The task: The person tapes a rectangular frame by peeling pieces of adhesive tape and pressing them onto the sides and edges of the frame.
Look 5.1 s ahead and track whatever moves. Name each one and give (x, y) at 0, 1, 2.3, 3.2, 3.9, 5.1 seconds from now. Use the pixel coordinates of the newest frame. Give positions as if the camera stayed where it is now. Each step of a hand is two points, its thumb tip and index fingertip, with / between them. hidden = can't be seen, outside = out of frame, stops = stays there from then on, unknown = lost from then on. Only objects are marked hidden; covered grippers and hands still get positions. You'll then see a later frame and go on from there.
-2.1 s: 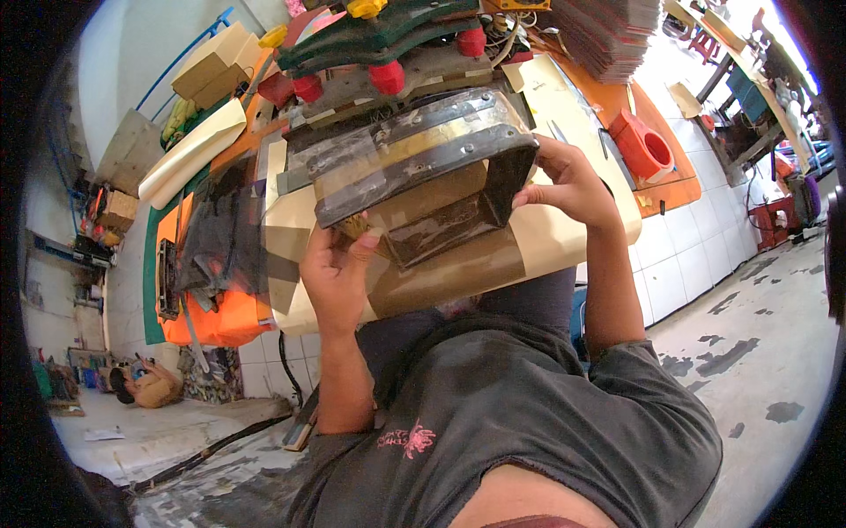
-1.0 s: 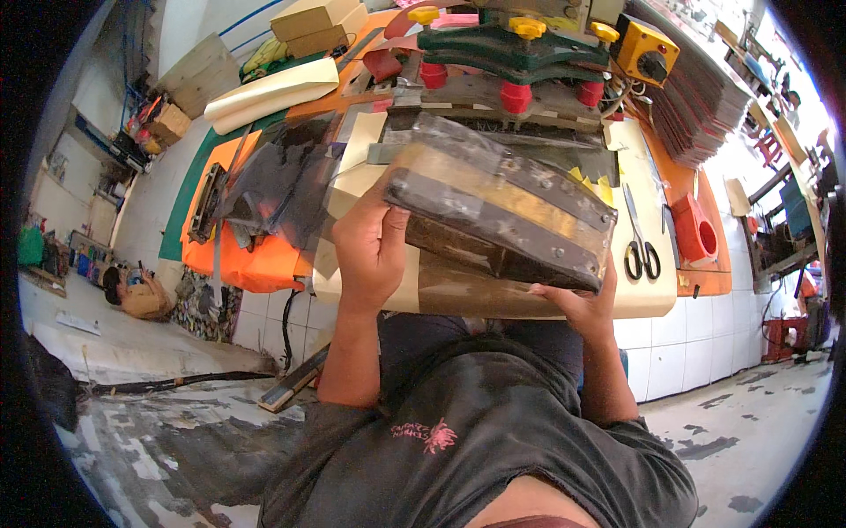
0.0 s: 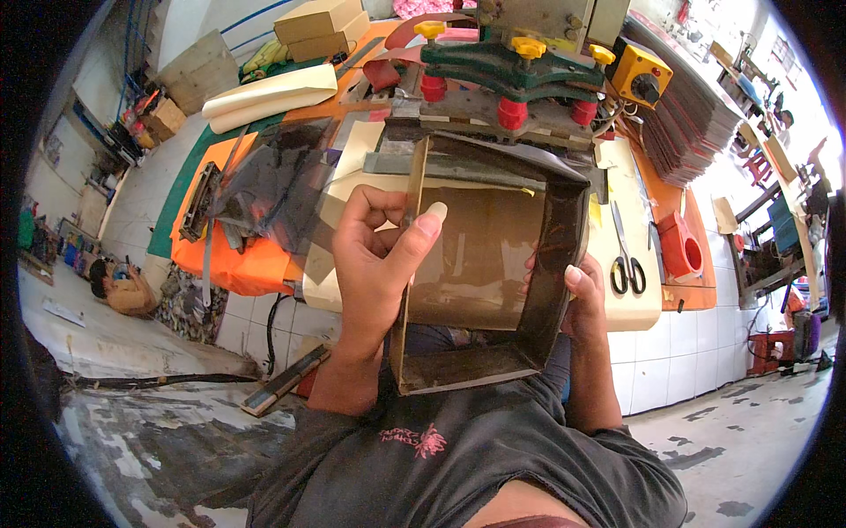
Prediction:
dark rectangular metal frame with brass band: (489, 261) (445, 205) (441, 214) (434, 217) (448, 211) (472, 221)
left hand: (439, 215)/(413, 207) (374, 185)/(380, 166) (374, 196)/(371, 168) (371, 200)/(370, 172) (341, 225)/(313, 145) (455, 259)/(478, 145)
right hand: (570, 268)/(542, 246) (494, 297)/(529, 232) (477, 284)/(524, 219) (474, 288)/(516, 227) (473, 289)/(537, 204) (484, 287)/(526, 186)

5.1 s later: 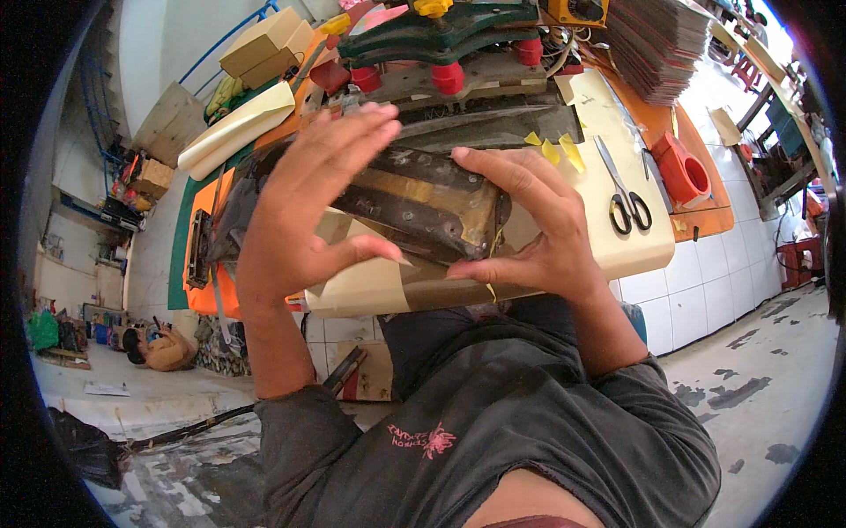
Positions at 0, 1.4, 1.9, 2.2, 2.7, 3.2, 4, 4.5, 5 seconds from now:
dark rectangular metal frame with brass band: (420, 205) (440, 205) (437, 208) (436, 211) (431, 213) (449, 218) (412, 201) (431, 187) (449, 202)
left hand: (409, 250)/(397, 127) (433, 247)/(425, 160) (434, 250)/(424, 161) (431, 255)/(422, 164) (461, 270)/(462, 148) (459, 286)/(464, 165) (397, 249)/(383, 125) (286, 222)/(278, 119) (351, 251)/(331, 179)
right hand: (456, 267)/(465, 151) (441, 264)/(486, 165) (456, 280)/(488, 184) (461, 274)/(488, 192) (459, 277)/(487, 194) (461, 306)/(502, 175) (470, 272)/(479, 201) (511, 229)/(506, 136) (519, 221)/(500, 144)

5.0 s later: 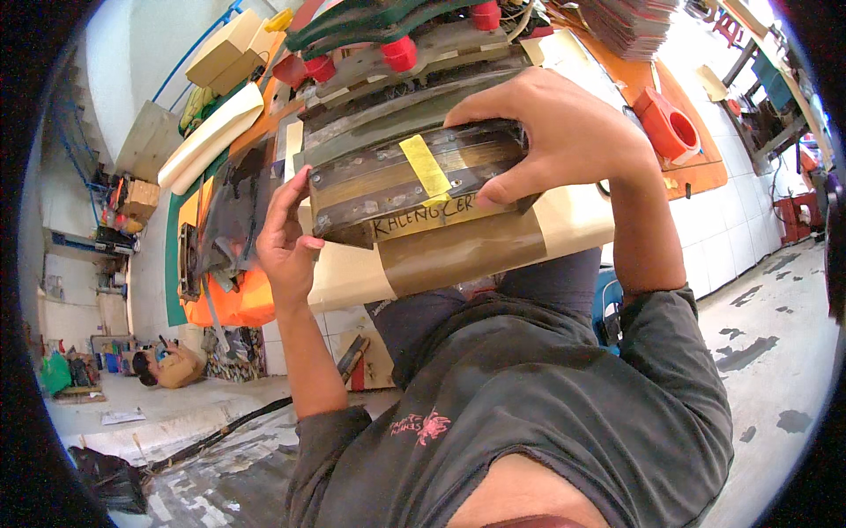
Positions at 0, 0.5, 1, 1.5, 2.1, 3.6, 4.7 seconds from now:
dark rectangular metal frame with brass band: (416, 182) (411, 196) (400, 200) (397, 201) (396, 206) (433, 194) (431, 185)
right hand: (490, 194)/(462, 116) (486, 217)/(438, 130) (456, 217)/(468, 194) (454, 207)/(471, 187) (454, 206)/(474, 192) (580, 105)/(552, 97) (517, 200)/(511, 124)

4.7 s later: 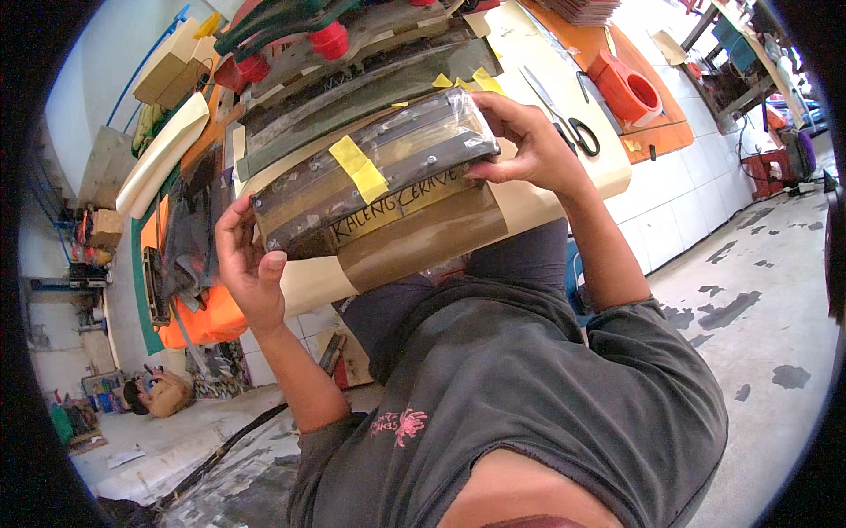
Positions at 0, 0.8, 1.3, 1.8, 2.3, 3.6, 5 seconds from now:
dark rectangular metal frame with brass band: (375, 174) (377, 174) (377, 177) (382, 177) (386, 171) (383, 169) (382, 148)
left hand: (275, 256)/(241, 198) (280, 249)/(246, 194) (288, 255)/(246, 198) (295, 246)/(250, 190) (292, 233)/(250, 181) (291, 225)/(252, 179) (317, 261)/(259, 211)
right hand: (469, 178)/(456, 99) (472, 180)/(461, 108) (483, 194)/(467, 120) (486, 193)/(481, 133) (491, 191)/(491, 132) (486, 186)/(474, 136) (496, 179)/(480, 120)

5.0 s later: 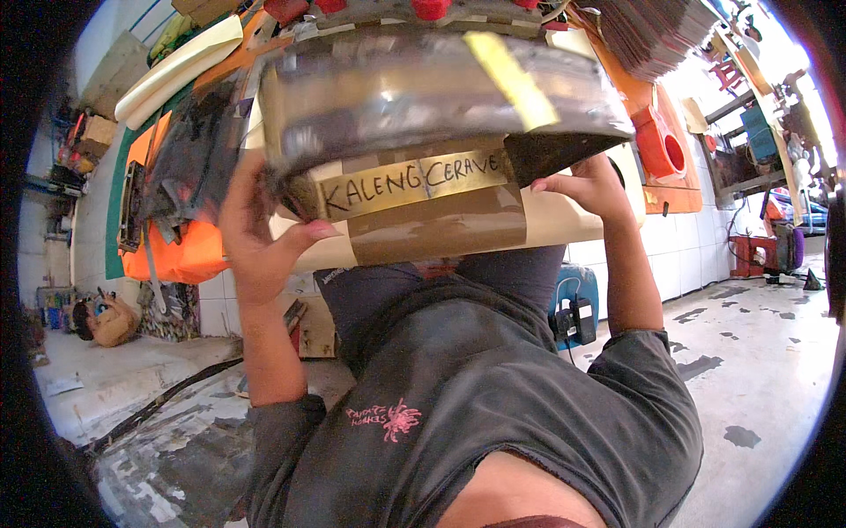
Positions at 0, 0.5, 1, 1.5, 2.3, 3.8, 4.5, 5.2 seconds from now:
dark rectangular metal frame with brass band: (436, 125) (432, 87) (428, 85) (389, 103) (398, 141) (429, 174) (422, 175) (427, 169)
piece of clear adhesive tape: hidden hidden hidden hidden (498, 118) (531, 191) (531, 194) (538, 187)
left hand: (333, 221)/(281, 150) (324, 107)/(268, 29) (248, 70)/(242, 44) (221, 143)/(239, 118) (312, 196)/(305, 161) (230, 223)/(195, 177) (496, 218)/(491, 129) (491, 216)/(488, 131)
right hand: (528, 191)/(527, 131) (534, 196)/(501, 122) (540, 191)/(499, 124) (523, 183)/(491, 135) (498, 211)/(502, 148) (541, 189)/(538, 171) (548, 185)/(540, 169) (565, 182)/(569, 178)

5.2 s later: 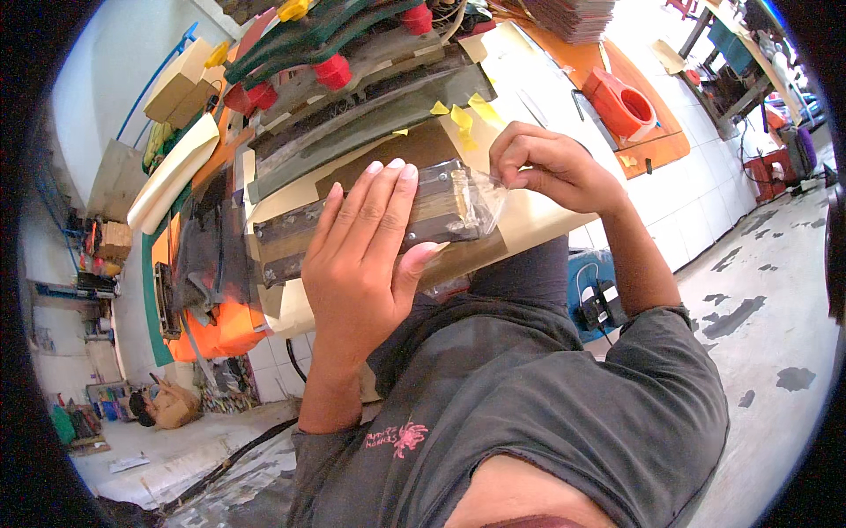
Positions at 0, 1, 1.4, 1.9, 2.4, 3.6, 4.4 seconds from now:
piece of clear adhesive tape: (486, 198) (533, 112) (520, 81) hidden hidden hidden hidden
right hand: (510, 184)/(513, 179) (532, 95)/(529, 82) (500, 74)/(502, 62) (499, 84)/(521, 68) (478, 269)/(441, 142) (468, 248)/(451, 156) (472, 241)/(463, 173)

